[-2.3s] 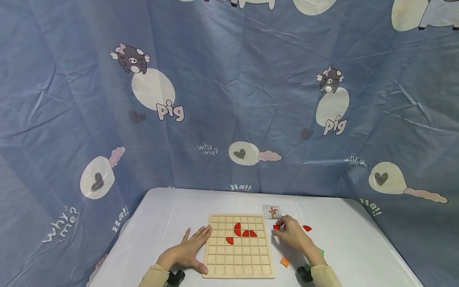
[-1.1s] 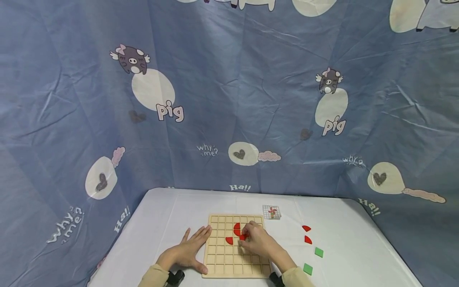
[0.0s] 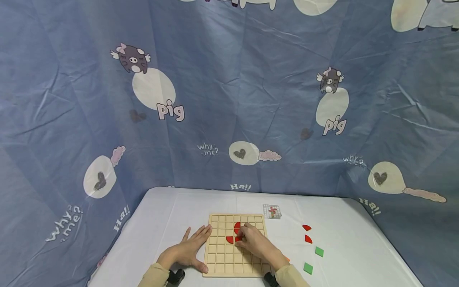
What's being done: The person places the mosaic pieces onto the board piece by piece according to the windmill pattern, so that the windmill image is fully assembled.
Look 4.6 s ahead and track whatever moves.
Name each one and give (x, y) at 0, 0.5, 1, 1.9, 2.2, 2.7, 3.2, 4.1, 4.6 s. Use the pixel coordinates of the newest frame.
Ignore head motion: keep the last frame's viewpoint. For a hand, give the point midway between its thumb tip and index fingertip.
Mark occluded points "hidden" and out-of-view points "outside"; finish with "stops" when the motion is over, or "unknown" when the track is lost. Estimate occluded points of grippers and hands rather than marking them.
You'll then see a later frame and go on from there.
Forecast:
right hand: (232, 241) (231, 240) (232, 240) (237, 236) (252, 231) (287, 229) (304, 233) (303, 238) (302, 238)

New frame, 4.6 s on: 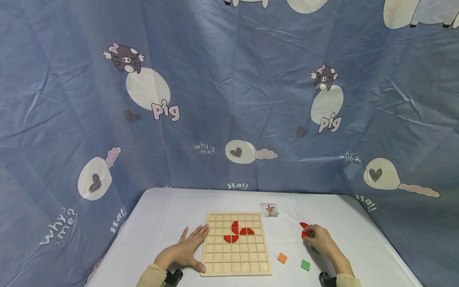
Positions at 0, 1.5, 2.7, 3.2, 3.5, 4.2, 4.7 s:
red quarter-circle mosaic piece: (305, 234) (258, 232) (244, 239) stops
right hand: (299, 236) (252, 232) (237, 240) (237, 239) (237, 239) (236, 240) (247, 232)

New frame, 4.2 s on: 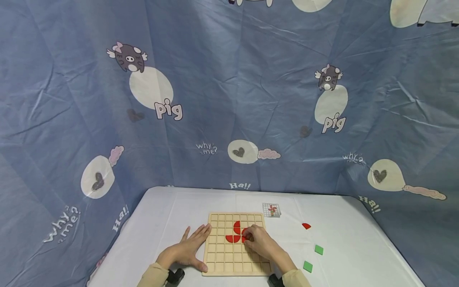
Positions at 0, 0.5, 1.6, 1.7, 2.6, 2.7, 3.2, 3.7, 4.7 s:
right hand: (238, 240) (250, 233) (300, 226) stops

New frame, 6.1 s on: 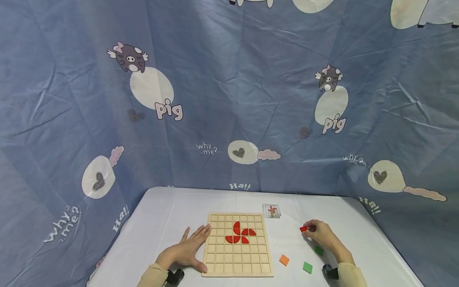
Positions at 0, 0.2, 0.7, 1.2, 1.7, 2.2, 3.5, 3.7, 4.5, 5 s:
red quarter-circle mosaic piece: (303, 229) (304, 229) (295, 231) (271, 235) (253, 245) (248, 248) stops
right hand: (298, 230) (299, 231) (290, 232) (266, 236) (247, 246) (242, 249) (241, 248) (241, 248) (244, 248) (264, 244)

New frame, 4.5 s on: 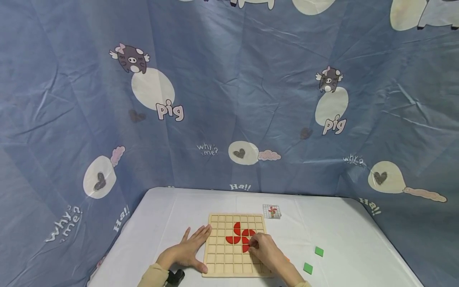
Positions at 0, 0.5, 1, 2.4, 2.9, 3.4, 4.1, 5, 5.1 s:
green square mosaic piece: (319, 251) (319, 251) hidden (319, 252) (315, 249) (292, 242) (253, 242) (238, 249) (238, 249)
right hand: (244, 248) (264, 245) (296, 245) (315, 254) (311, 251) (287, 244) (249, 243) (235, 250) (234, 250)

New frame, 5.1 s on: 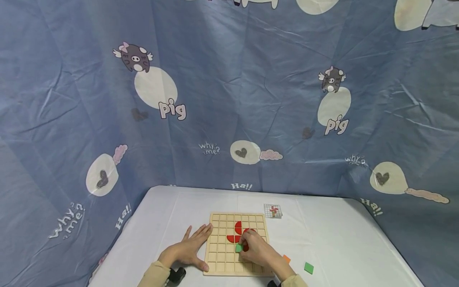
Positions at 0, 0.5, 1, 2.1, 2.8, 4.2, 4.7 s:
orange square mosaic piece: (287, 259) (287, 259) (287, 259) (287, 259) (287, 259) (284, 257) (269, 251)
right hand: (236, 249) (235, 248) (235, 248) (257, 242) (280, 251) (279, 258) (262, 253)

